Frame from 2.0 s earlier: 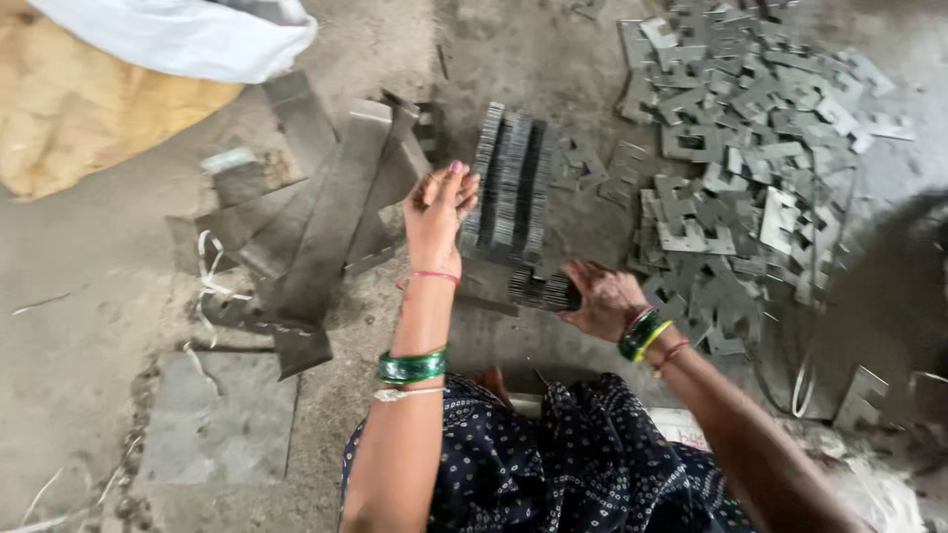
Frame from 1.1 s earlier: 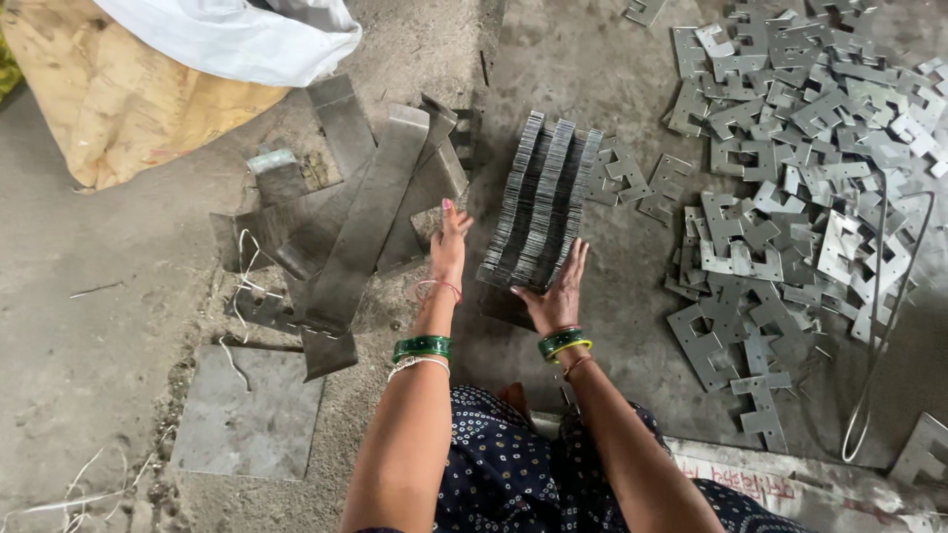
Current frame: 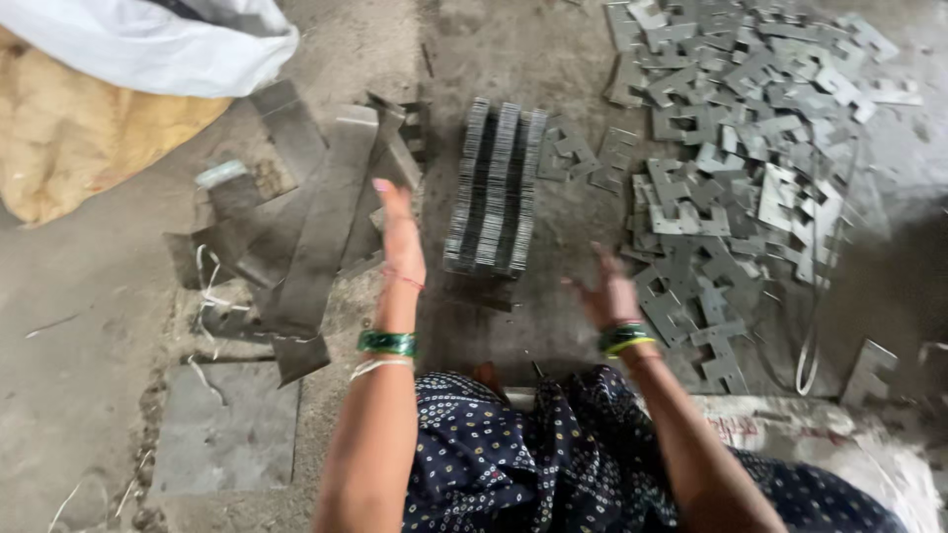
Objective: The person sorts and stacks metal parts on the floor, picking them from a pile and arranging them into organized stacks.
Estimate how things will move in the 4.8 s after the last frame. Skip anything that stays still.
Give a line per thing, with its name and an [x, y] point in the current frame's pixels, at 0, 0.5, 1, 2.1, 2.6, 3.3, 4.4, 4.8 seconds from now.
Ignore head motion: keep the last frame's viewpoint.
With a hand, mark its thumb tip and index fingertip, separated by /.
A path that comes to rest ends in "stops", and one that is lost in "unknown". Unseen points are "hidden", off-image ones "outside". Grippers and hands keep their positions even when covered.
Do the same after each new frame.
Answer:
handful of E-shaped metal plates: hidden [708, 356] [647, 315] [594, 283] [578, 284] [586, 269] [586, 297] [598, 298]
E-shaped metal plate: hidden hidden hidden [680, 264] [632, 285] hidden hidden hidden
left hand: [377, 176]/[403, 175] [478, 234]/[529, 232] [592, 267]/[615, 292] [564, 235]/[609, 250] [563, 240]/[593, 255] [560, 234]/[593, 242] [583, 251]/[587, 261] [579, 239]/[609, 261]
right hand: [560, 274]/[593, 234] [702, 367]/[728, 348] [677, 316]/[686, 311] [663, 286]/[699, 272] [643, 320]/[631, 294] [673, 232]/[671, 216] [665, 269]/[671, 250] [667, 355]/[704, 342]

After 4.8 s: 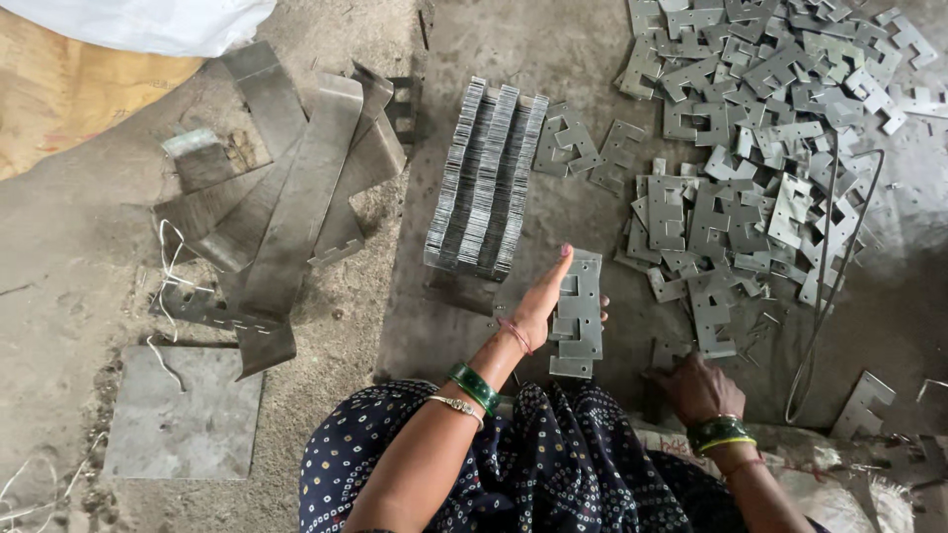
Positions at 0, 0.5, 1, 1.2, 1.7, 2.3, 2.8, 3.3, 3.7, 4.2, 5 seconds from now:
handful of E-shaped metal plates: [578, 311] [570, 305] [566, 305] [569, 307] [555, 278] [556, 290] [558, 291] [553, 290] [557, 289] [551, 294] [549, 297]
E-shaped metal plate: [667, 370] [660, 356] [634, 297] [595, 290] hidden hidden hidden hidden hidden hidden hidden
E-shaped metal plate: hidden hidden hidden hidden [659, 209] [650, 239] hidden hidden hidden hidden hidden
E-shaped metal plate: hidden hidden hidden hidden hidden hidden hidden [644, 239] [638, 245] [588, 299] hidden
left hand: [563, 247]/[594, 271] [550, 242]/[583, 260] [542, 239]/[587, 266] [535, 241]/[579, 255] [511, 234]/[563, 242] [507, 232]/[576, 260] [505, 232]/[577, 258] [514, 233]/[577, 258] [515, 231]/[577, 253] [512, 234]/[565, 256] [513, 234]/[572, 264]
right hand: [648, 373]/[689, 362] [674, 352]/[669, 346] [649, 304]/[647, 297] [614, 288]/[617, 274] [633, 202]/[669, 197] [653, 228]/[663, 219] [639, 248]/[644, 234] [636, 241]/[656, 213] [602, 258]/[628, 261] [643, 282]/[638, 273] [688, 324]/[697, 306]

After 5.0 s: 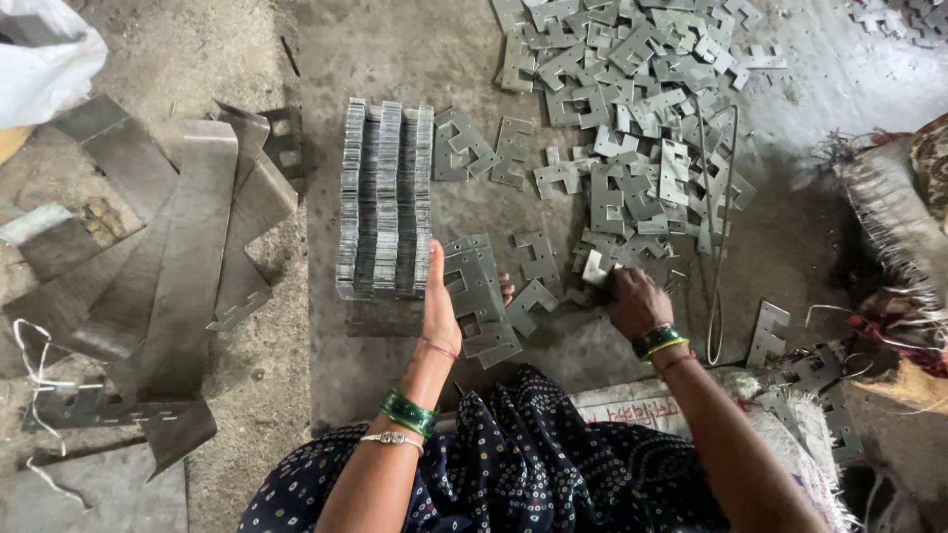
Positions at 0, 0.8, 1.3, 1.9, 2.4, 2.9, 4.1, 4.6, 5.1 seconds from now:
E-shaped metal plate: hidden [597, 259] [519, 275] hidden hidden hidden hidden hidden hidden
E-shaped metal plate: hidden hidden hidden hidden hidden hidden hidden [647, 176] [578, 230]
left hand: [427, 246]/[493, 262] [419, 246]/[494, 254] [455, 247]/[488, 255] [436, 239]/[482, 247] [439, 242]/[490, 257] [460, 250]/[481, 261] [462, 258]/[488, 273] [475, 257]/[495, 268] [458, 256]/[455, 255]
right hand: [613, 292]/[617, 274] [575, 259]/[628, 250] [547, 279]/[555, 264] [567, 294]/[577, 278] [526, 267]/[560, 256] [525, 272]/[556, 244] [680, 185]/[679, 183] [666, 194]/[666, 181] [582, 234]/[582, 220]

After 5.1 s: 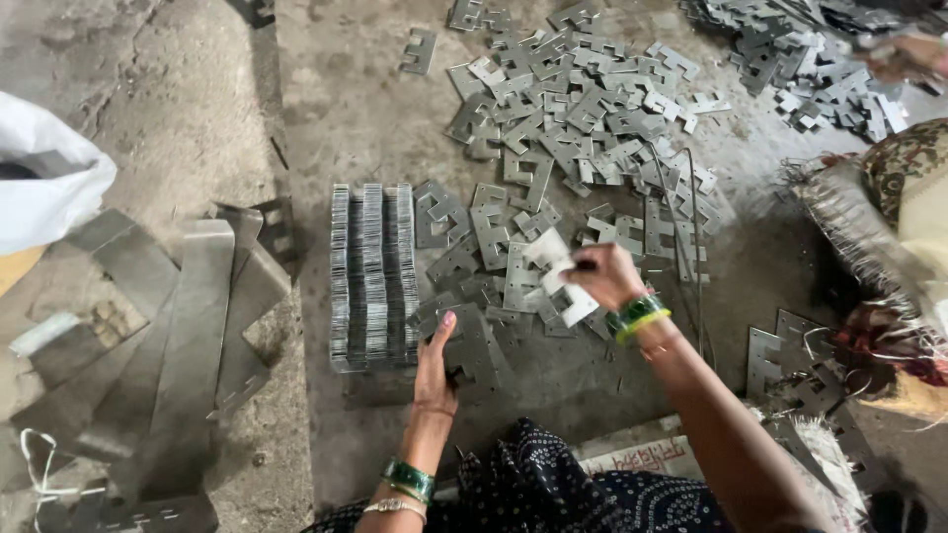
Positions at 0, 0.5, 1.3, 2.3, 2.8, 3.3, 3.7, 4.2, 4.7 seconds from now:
handful of E-shaped metal plates: [467, 345] [463, 357] [443, 339] [452, 346] [458, 345] [460, 347] [455, 343] [453, 347] [462, 341]
E-shaped metal plate: hidden hidden hidden hidden hidden [502, 289] [507, 249] hidden hidden
left hand: [447, 316]/[446, 315] [412, 312]/[455, 314] [405, 303]/[434, 297] [419, 301]/[451, 302] [423, 306]/[450, 303] [443, 311]/[459, 308] [428, 309]/[453, 305] [429, 305]/[450, 305] [430, 306]/[474, 311]
right hand: [564, 281]/[563, 267] [503, 275]/[543, 256] [466, 306]/[489, 282] [511, 291]/[537, 277] [521, 293]/[528, 285] [483, 309]/[512, 285] [515, 275]/[524, 251] [512, 332]/[506, 301] [556, 302]/[527, 276]

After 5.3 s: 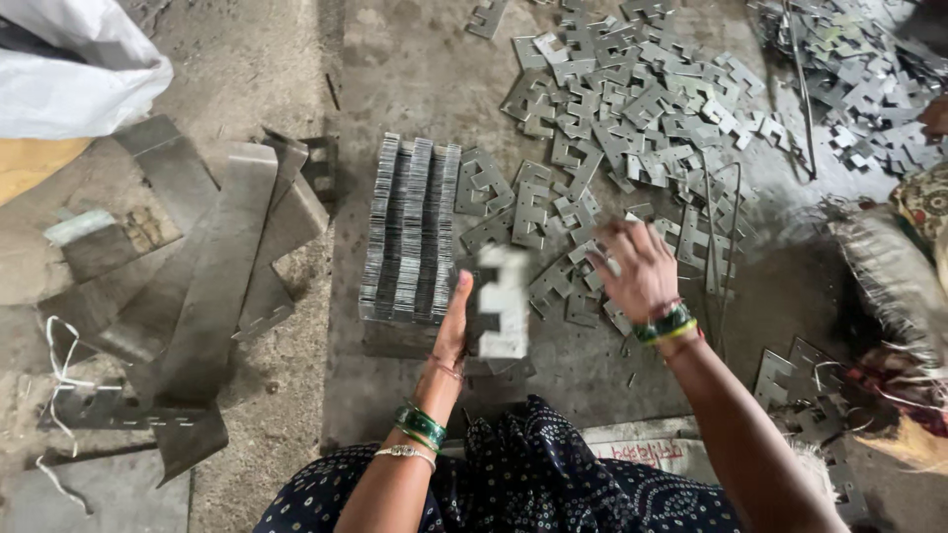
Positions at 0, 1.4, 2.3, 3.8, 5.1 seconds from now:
long stack of E-shaped metal plates: [409, 230] [409, 230] [409, 230] [415, 244] [410, 252]
handful of E-shaped metal plates: [499, 306] [519, 348] [522, 346] [408, 339] hidden
left hand: [462, 269]/[507, 280] [549, 351]/[550, 337] [475, 281]/[502, 267] [378, 357]/[351, 265] [344, 254]/[315, 240]
right hand: [592, 254]/[601, 231] [548, 367]/[584, 315] [530, 370]/[563, 310] [430, 365]/[457, 278] [513, 359]/[529, 316]

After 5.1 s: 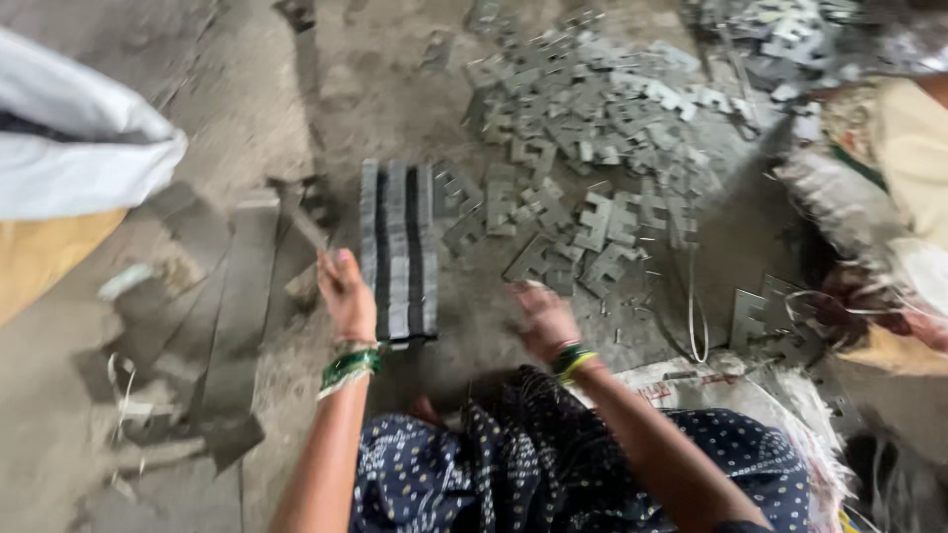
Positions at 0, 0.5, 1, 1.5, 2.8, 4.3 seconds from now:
long bent metal wire tool: [693, 244] [674, 221] [520, 209] [665, 214] [710, 232] [787, 353]
left hand: [342, 251]/[318, 248] [369, 257]/[377, 253] [353, 256]/[372, 254] [372, 260]/[391, 257] [442, 257]/[450, 261] [461, 271]/[461, 271]
right hand: [504, 326]/[512, 286] [667, 291]/[682, 287] [543, 251]/[542, 227] [667, 258]/[679, 238] [705, 294]/[722, 269] [818, 470]/[835, 431]

